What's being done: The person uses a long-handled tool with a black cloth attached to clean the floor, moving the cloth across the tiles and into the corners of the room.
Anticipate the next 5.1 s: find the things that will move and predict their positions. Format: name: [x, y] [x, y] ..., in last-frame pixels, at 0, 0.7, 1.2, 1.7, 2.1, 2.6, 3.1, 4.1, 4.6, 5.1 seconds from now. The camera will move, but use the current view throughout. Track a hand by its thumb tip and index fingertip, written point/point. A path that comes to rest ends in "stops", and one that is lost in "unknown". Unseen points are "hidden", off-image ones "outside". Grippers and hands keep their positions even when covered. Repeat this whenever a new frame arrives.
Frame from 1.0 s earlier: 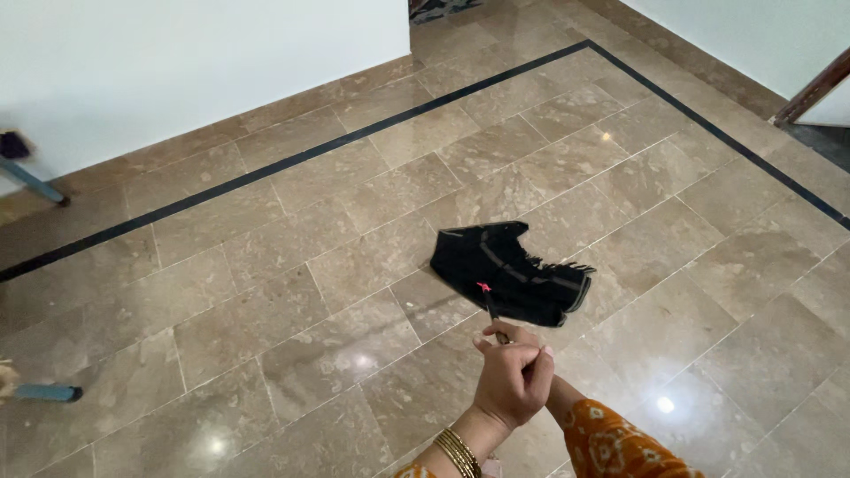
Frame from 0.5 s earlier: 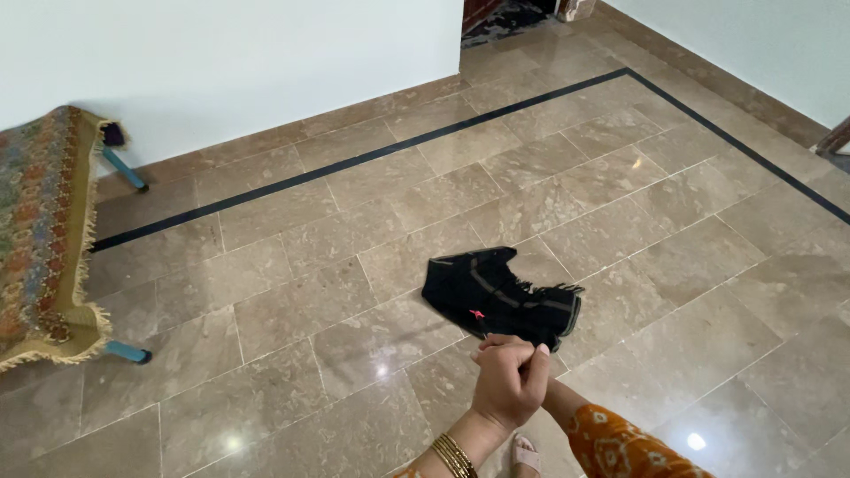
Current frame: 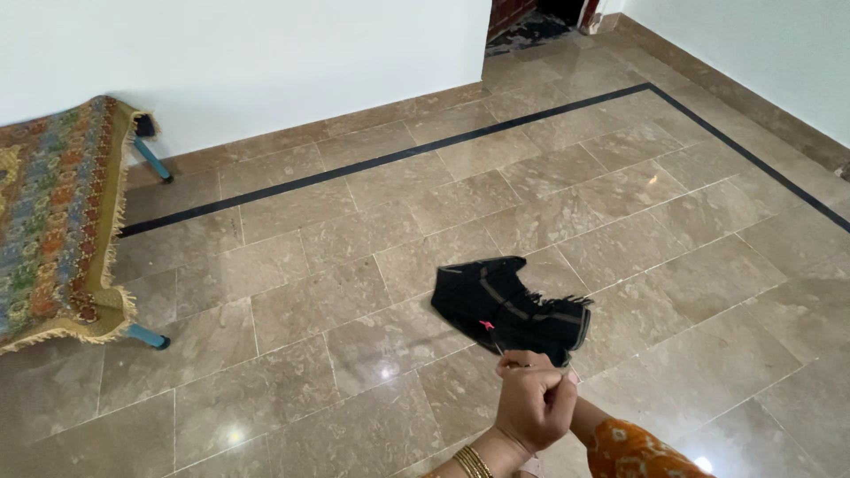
long-handled mop with black cloth: [502, 313] [508, 297] [509, 269] [511, 260] [514, 263] [513, 261] [513, 261] [507, 267] [509, 271] [511, 273]
left hand: [574, 376]/[559, 404] [580, 338]/[555, 359] [546, 274]/[528, 296] [507, 252]/[511, 277] [498, 249]/[507, 275] [523, 259]/[513, 291] [524, 261]/[514, 290] [539, 272]/[524, 296] [553, 283]/[539, 304] [567, 294]/[546, 315]
right hand: [517, 378]/[505, 366] [516, 352]/[504, 336] [490, 308]/[483, 296] [478, 302]/[478, 298] [478, 302]/[475, 296] [473, 300]/[468, 290] [475, 302]/[474, 293] [480, 306]/[490, 301] [490, 300]/[506, 301] [563, 300]/[550, 315]

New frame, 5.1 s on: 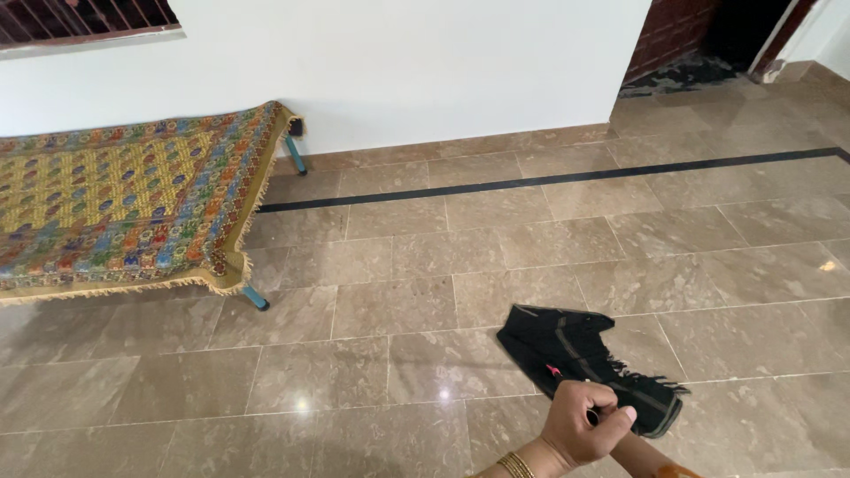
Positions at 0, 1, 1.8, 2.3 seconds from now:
left hand: [628, 412]/[596, 426] [631, 437]/[592, 442] [629, 426]/[593, 431] [634, 420]/[594, 425]
right hand: [638, 407]/[619, 418] [650, 428]/[610, 432] [612, 406]/[595, 421] [644, 431]/[605, 441]

